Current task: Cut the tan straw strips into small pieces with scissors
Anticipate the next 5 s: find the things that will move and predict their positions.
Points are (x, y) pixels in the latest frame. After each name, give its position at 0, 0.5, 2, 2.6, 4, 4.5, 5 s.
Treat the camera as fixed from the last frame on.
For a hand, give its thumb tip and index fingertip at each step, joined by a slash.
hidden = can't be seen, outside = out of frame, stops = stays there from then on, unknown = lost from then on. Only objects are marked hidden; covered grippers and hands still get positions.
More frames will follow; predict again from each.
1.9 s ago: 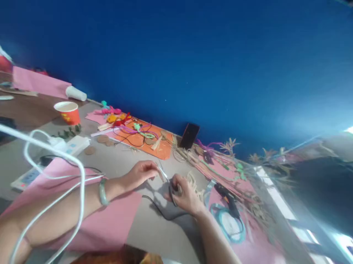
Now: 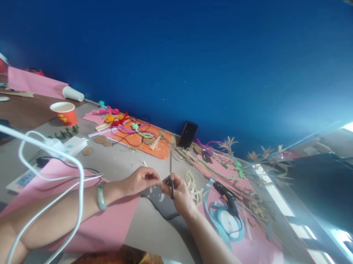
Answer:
black-handled scissors: (171, 178) (166, 183) (167, 183) (165, 183) (167, 181) (166, 184) (165, 185)
short tan straw strip: (162, 184) (157, 173) (155, 169) (152, 163) (151, 161) (155, 171) (156, 174)
left hand: (162, 183)/(159, 184) (156, 170)/(156, 173) (154, 165)/(154, 169) (154, 163)/(151, 165) (153, 163)/(151, 165) (154, 169)/(156, 173) (156, 170)/(157, 176)
right hand: (161, 183)/(170, 185) (163, 190)/(173, 188) (164, 190)/(173, 189) (162, 191)/(173, 190) (163, 189)/(174, 188) (164, 193)/(173, 190) (163, 195)/(172, 191)

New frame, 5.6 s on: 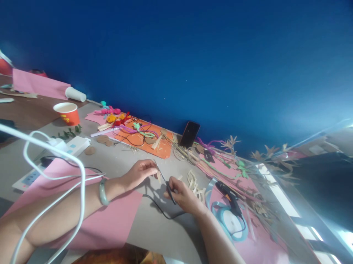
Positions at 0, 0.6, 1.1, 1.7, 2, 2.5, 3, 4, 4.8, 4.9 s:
black-handled scissors: (167, 184) (182, 172) (181, 170) (206, 160) (207, 160) (201, 159) (198, 160) (170, 174) (185, 182) (178, 184)
short tan straw strip: (158, 174) (148, 165) (152, 174) (146, 179) (147, 180) hidden hidden (160, 180) (158, 175) (160, 173)
left hand: (158, 170)/(158, 176) (144, 159)/(143, 162) (149, 174)/(149, 177) (141, 176)/(145, 180) (144, 176)/(146, 180) (148, 176)/(146, 178) (156, 177)/(157, 176) (163, 174)/(161, 175) (161, 171)/(160, 173) (162, 171)/(161, 174)
right hand: (163, 192)/(173, 191) (176, 175)/(186, 180) (180, 175)/(188, 179) (201, 165)/(204, 171) (202, 166)/(206, 171) (198, 165)/(201, 168) (195, 166)/(202, 168) (162, 180)/(171, 181) (178, 185)/(186, 188) (172, 190)/(183, 191)

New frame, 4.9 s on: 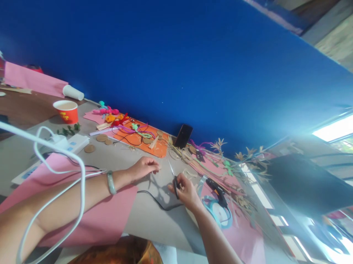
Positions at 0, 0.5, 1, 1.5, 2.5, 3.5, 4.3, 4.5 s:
black-handled scissors: (175, 179) (169, 182) (167, 181) (166, 182) (167, 183) (166, 180) stops
short tan straw strip: (159, 169) (161, 171) (161, 171) (161, 171) (158, 160) stops
left hand: (161, 168)/(159, 171) (160, 167)/(160, 170) (160, 167)/(160, 170) (160, 167)/(160, 171) (159, 160)/(155, 159) (157, 158)/(153, 158) (158, 160)/(154, 160) (159, 161)/(155, 160)
right hand: (169, 185)/(179, 186) (164, 188)/(173, 188) (164, 188)/(172, 188) (161, 187)/(172, 188) (163, 189)/(172, 190) stops

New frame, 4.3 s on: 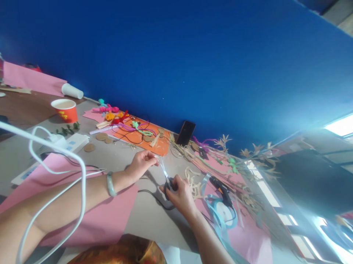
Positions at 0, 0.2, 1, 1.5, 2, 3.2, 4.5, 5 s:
black-handled scissors: (167, 179) (167, 179) (167, 179) (170, 180) (169, 182) (170, 183) (180, 172) (179, 169)
short tan straw strip: (157, 158) (157, 158) (158, 158) (159, 160) (162, 171) (163, 174) (168, 179) (165, 173)
left hand: (159, 158)/(155, 159) (159, 159)/(156, 159) (159, 159)/(156, 159) (160, 159)/(158, 162) (162, 168)/(162, 170) (162, 169)/(163, 172) (165, 172)/(167, 173) (164, 170)/(164, 170)
right hand: (165, 185)/(174, 188) (165, 186)/(174, 189) (165, 186)/(174, 190) (167, 187)/(176, 188) (167, 192)/(176, 189) (167, 191)/(177, 190) (170, 179)/(172, 182) (168, 175)/(176, 177)

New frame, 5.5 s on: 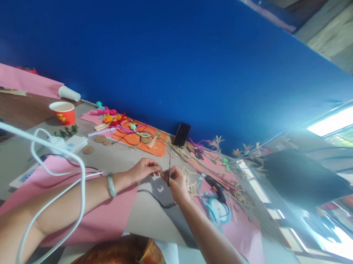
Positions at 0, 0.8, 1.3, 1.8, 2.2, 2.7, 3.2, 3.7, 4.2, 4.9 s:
black-handled scissors: (169, 169) (169, 181) (168, 181) (168, 182) (168, 181) (173, 183) (171, 183) stops
short tan straw strip: (161, 174) (161, 170) (160, 169) (161, 169) (161, 169) (160, 165) (159, 162) stops
left hand: (162, 169)/(160, 171) (162, 167)/(161, 171) (161, 168)/(161, 171) (161, 168)/(162, 172) (162, 169)/(161, 172) (161, 164)/(160, 167) (160, 161)/(158, 163) stops
right hand: (161, 174)/(171, 176) (166, 188)/(177, 188) (165, 189)/(176, 188) (165, 190)/(177, 189) (165, 189)/(177, 189) (170, 191)/(180, 189) (169, 193)/(179, 192) stops

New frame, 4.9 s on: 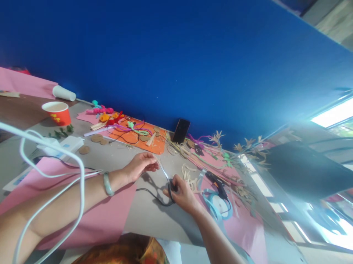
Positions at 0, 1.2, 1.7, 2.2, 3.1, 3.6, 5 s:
black-handled scissors: (168, 180) (170, 179) (183, 175) (187, 169) (193, 161) (178, 168) (169, 181)
short tan straw strip: (156, 159) (157, 162) (157, 164) (149, 171) (143, 167) (160, 169) (160, 168)
left hand: (158, 159)/(154, 160) (158, 159)/(154, 160) (157, 160)/(154, 162) (150, 165)/(149, 168) (144, 158)/(148, 159) (161, 166)/(159, 165) (160, 164)/(159, 168)
right hand: (166, 190)/(176, 188) (167, 185)/(178, 187) (178, 180)/(188, 184) unknown

